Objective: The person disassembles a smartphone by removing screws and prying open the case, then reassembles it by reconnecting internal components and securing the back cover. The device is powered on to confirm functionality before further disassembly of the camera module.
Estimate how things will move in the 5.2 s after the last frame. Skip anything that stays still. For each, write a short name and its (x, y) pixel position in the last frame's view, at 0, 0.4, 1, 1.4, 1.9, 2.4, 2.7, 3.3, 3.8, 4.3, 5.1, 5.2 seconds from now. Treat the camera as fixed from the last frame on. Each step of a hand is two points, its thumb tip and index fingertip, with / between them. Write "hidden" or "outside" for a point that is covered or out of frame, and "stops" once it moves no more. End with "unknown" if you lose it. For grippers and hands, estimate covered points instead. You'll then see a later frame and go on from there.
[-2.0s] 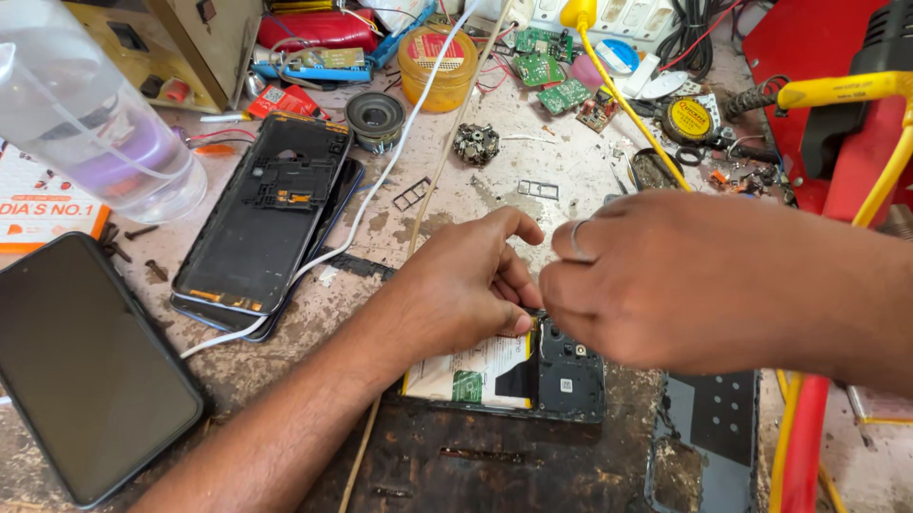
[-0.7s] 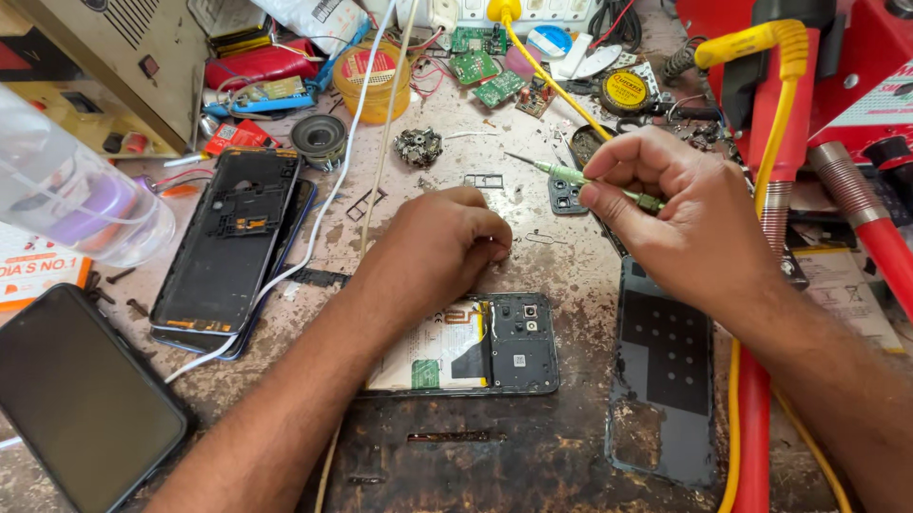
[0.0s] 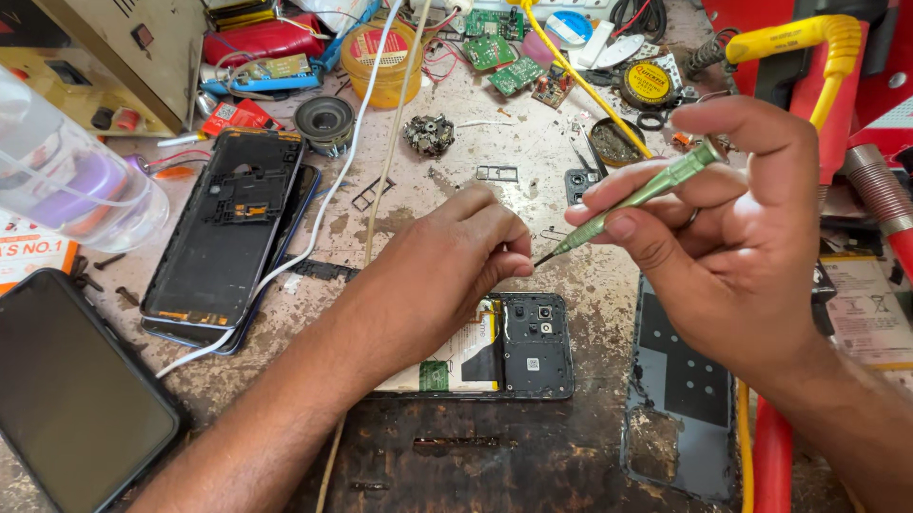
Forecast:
green precision screwdriver: (635, 198) (626, 216) (568, 291) (566, 288) (538, 328) (545, 326) (560, 323) (551, 333) (560, 280) (573, 208) (644, 189) (647, 183)
left hand: (525, 272)/(511, 253) (515, 286)/(522, 269) (500, 355)/(518, 352) (504, 347)/(512, 341) (477, 338)/(479, 277) (485, 338)/(486, 277) (488, 342)/(491, 280) (463, 400)/(495, 279) (467, 414)/(492, 288) (504, 364)/(489, 257) (531, 234)/(514, 234) (533, 218)/(517, 214)
right hand: (627, 219)/(694, 134) (618, 240)/(661, 151) (546, 323)/(557, 217) (550, 319)/(558, 215) (509, 359)/(501, 249) (543, 368)/(513, 276) (516, 360)/(501, 270) (551, 360)/(523, 301) (608, 371)/(580, 343) (596, 213)/(546, 177) (642, 206)/(671, 165) (643, 191)/(673, 148)

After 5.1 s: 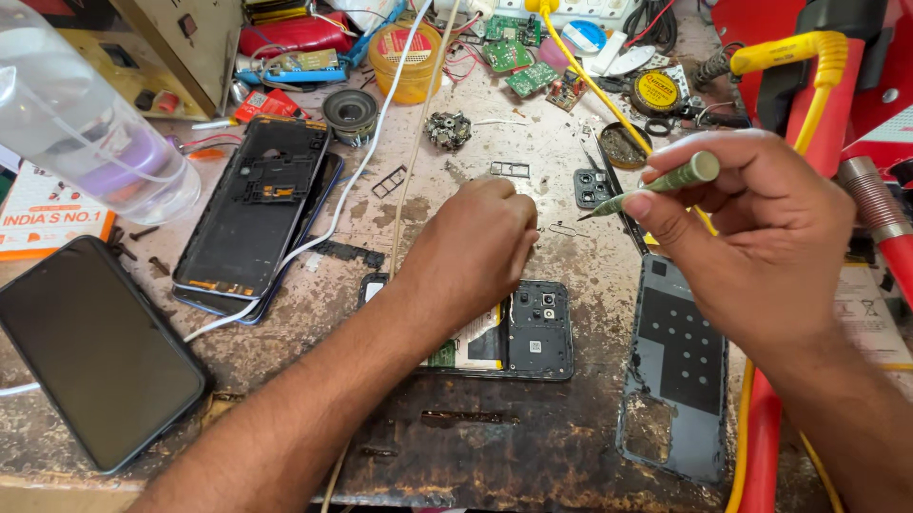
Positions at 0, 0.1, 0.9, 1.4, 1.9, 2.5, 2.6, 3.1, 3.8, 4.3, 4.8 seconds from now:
green precision screwdriver: (649, 190) (652, 183) (666, 204) (666, 213) (675, 214) (583, 315) (580, 317) (583, 317) (560, 350) (551, 356) (560, 356)
left hand: (539, 231)/(522, 230) (541, 214)/(526, 211) (546, 259)/(540, 234) (551, 270)/(537, 240) (538, 267)/(536, 248) (483, 363)/(509, 364) (481, 364)/(511, 365) (500, 368)/(523, 364) (459, 386)/(497, 244) (456, 387)/(495, 254) (461, 384)/(492, 268)
right hand: (646, 205)/(675, 167) (647, 191)/(678, 151) (659, 216)/(720, 139) (657, 216)/(723, 140) (657, 233)/(713, 154) (570, 345)/(571, 251) (568, 347)/(568, 252) (572, 346)/(567, 254) (550, 390)/(524, 282) (571, 412)/(535, 333) (559, 381)/(536, 310)

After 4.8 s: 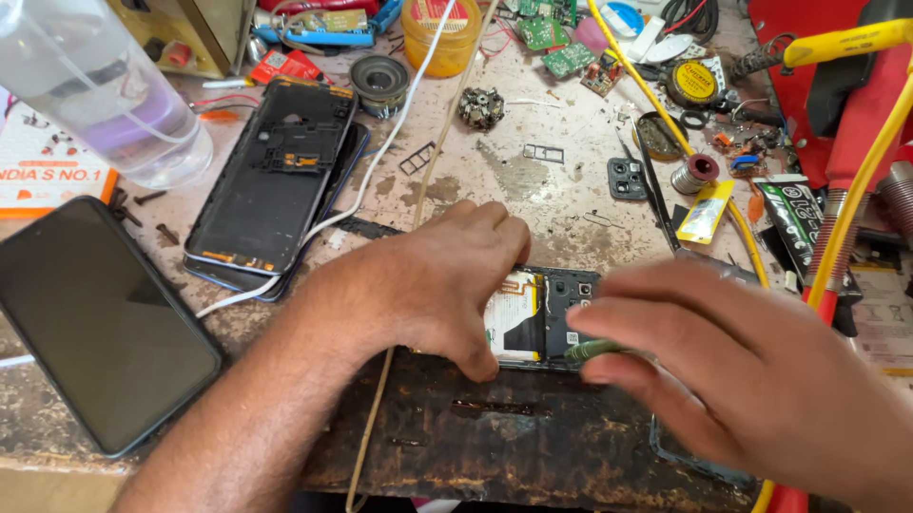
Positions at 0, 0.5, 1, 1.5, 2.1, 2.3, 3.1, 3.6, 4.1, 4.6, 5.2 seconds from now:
green precision screwdriver: (593, 349) (619, 269) (640, 201) (658, 143) (652, 165) (657, 174) (688, 209) (665, 217) (656, 224) (639, 256) (643, 262)
left hand: (476, 374)/(510, 256) (482, 378)/(510, 263) (489, 375)/(517, 261) (541, 233)/(519, 184) (527, 184)/(517, 180) (560, 181)/(535, 186) (567, 236)/(567, 224) (565, 271)/(563, 262) (553, 279)/(566, 271) (542, 284)/(572, 276) (507, 382)/(544, 269)
right hand: (589, 375)/(572, 301) (624, 386)/(640, 342) (658, 402)/(626, 351) (676, 160)/(662, 117) (665, 178)/(706, 124) (671, 179)/(720, 124) (688, 213)/(738, 153) (626, 238)/(688, 145) (625, 250)/(679, 146) (597, 289)/(627, 190) (617, 291)/(617, 196)

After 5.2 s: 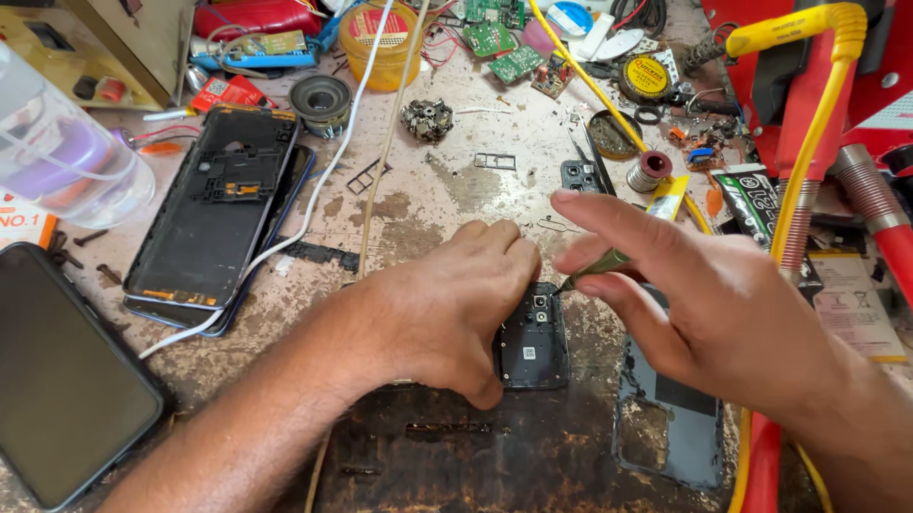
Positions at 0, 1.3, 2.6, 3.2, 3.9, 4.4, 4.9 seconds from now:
green precision screwdriver: (599, 266) (607, 264) (581, 279) (575, 287) (650, 174) (644, 191) (662, 200)
left hand: (481, 395)/(511, 276) (486, 391)/(516, 274) (492, 405)/(557, 276) (503, 403)/(529, 255) (514, 231)/(508, 224) (522, 221)/(502, 219) (538, 262)/(535, 240)
right hand: (578, 297)/(567, 201) (560, 298)/(587, 207) (637, 299)/(613, 266) (647, 300)/(593, 277) (639, 170)/(665, 154) (614, 193)/(636, 168) (657, 200)/(720, 139)

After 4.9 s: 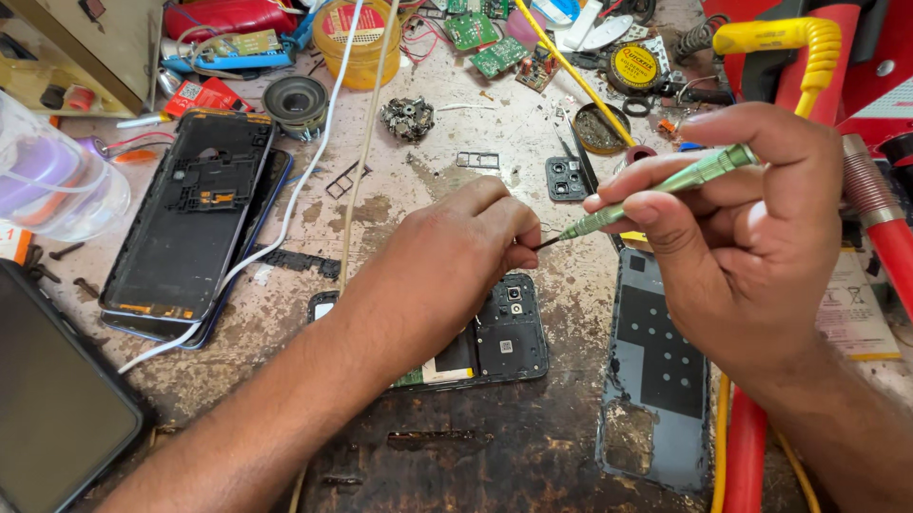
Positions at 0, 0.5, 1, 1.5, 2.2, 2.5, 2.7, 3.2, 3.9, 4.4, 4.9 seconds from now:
green precision screwdriver: (649, 198) (619, 252) (595, 255) (574, 282) (586, 276) (593, 267) (593, 275) (596, 247) (633, 199) (646, 196) (673, 212)
left hand: (527, 261)/(523, 239) (524, 298)/(528, 285) (505, 318)/(537, 303) (506, 367)/(510, 240) (478, 381)/(504, 264) (480, 385)/(503, 269) (477, 384)/(501, 271) (487, 370)/(494, 263) (501, 238)/(491, 223) (526, 228)/(506, 226) (530, 278)/(523, 254)
right hand: (643, 198)/(707, 134) (604, 261)/(651, 165) (585, 265)/(605, 182) (572, 313)/(571, 237) (566, 313)/(542, 175) (553, 308)/(554, 179) (560, 306)/(556, 180) (559, 269)/(564, 159) (605, 189)/(648, 104) (622, 171)/(670, 88) (643, 209)/(717, 113)

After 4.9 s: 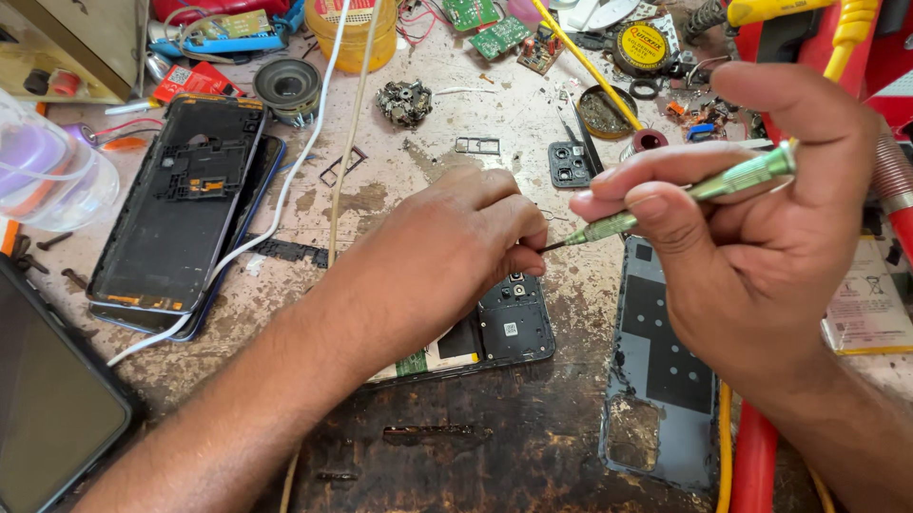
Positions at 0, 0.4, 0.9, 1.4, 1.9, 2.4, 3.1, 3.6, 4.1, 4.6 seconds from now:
green precision screwdriver: (682, 198) (683, 212) (668, 194) (614, 258) (590, 283) (609, 287) (608, 285) (606, 290) (591, 314) (680, 179)
left hand: (532, 269)/(525, 244) (544, 273)/(532, 252) (543, 255)/(524, 238) (533, 334)/(538, 321) (526, 334)/(553, 306) (479, 389)/(546, 255) (479, 388)/(554, 249) (481, 390)/(554, 254) (479, 389)/(540, 256) (512, 344)/(521, 183)
right hand: (650, 195)/(730, 92) (648, 204)/(727, 120) (630, 202)/(702, 125) (575, 292)/(597, 185) (551, 327)/(566, 224) (577, 331)/(559, 214) (578, 331)/(559, 215) (555, 333)/(551, 208) (561, 349)/(550, 266) (625, 194)/(709, 67)

